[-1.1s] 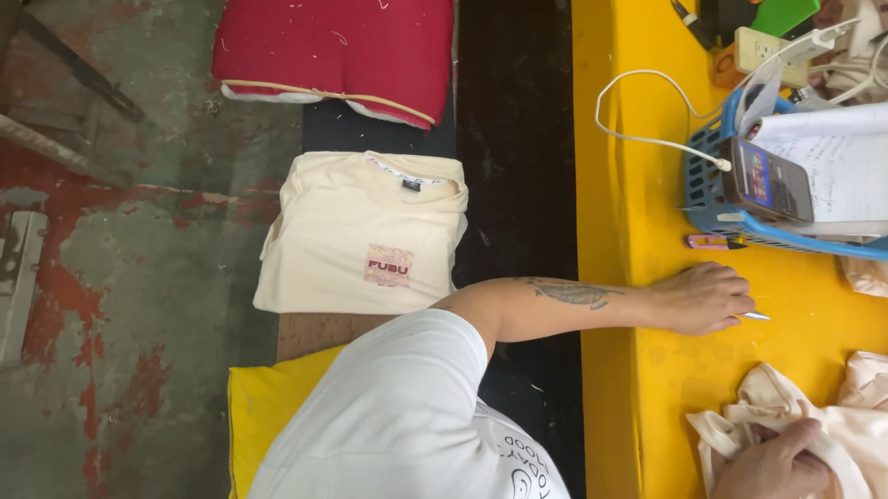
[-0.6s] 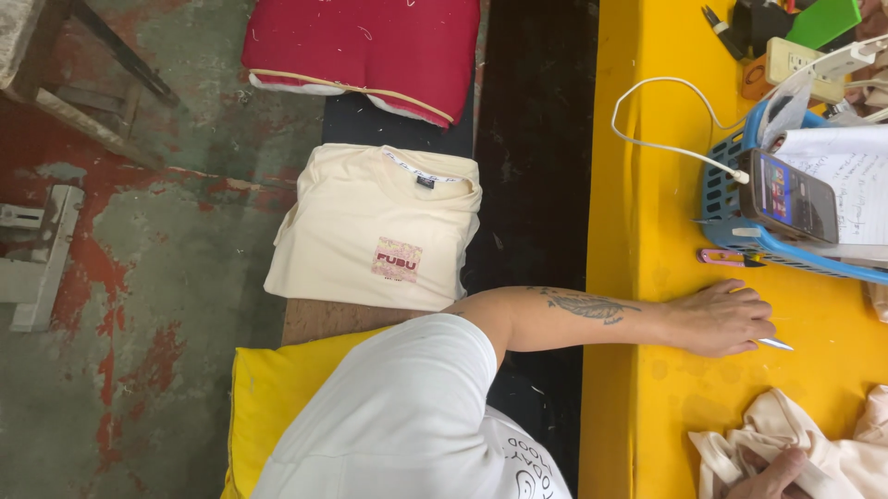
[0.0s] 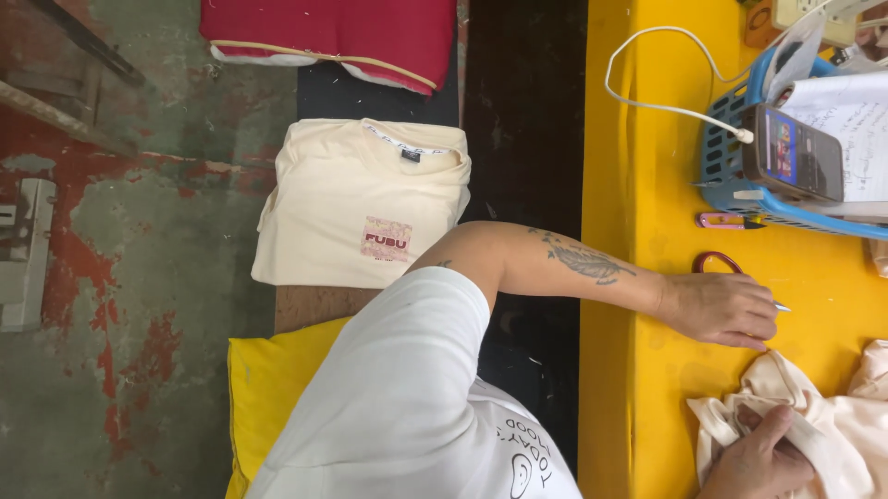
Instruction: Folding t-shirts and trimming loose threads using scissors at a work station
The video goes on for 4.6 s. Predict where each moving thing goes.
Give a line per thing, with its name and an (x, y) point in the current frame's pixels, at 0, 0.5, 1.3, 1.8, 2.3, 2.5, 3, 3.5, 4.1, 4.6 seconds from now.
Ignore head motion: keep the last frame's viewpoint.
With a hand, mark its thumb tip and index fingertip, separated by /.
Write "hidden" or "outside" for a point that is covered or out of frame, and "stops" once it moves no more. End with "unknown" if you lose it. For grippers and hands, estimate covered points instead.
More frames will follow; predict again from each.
crumpled cream t-shirt: (812, 430) (816, 423) (822, 412) (822, 415) (821, 415) (821, 415) (823, 420) stops

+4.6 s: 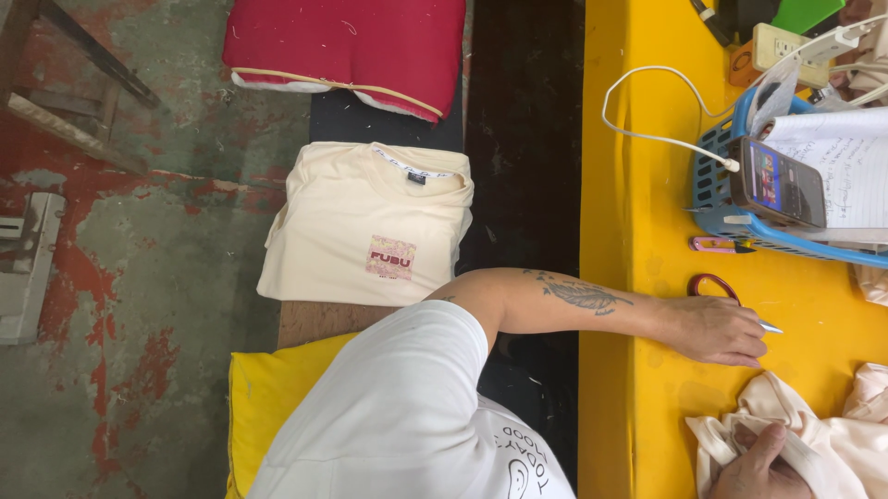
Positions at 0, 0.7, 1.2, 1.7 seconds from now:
right hand: (784, 423)/(759, 422) (783, 423)/(773, 421) (785, 424)/(781, 423) (785, 421)/(750, 427)

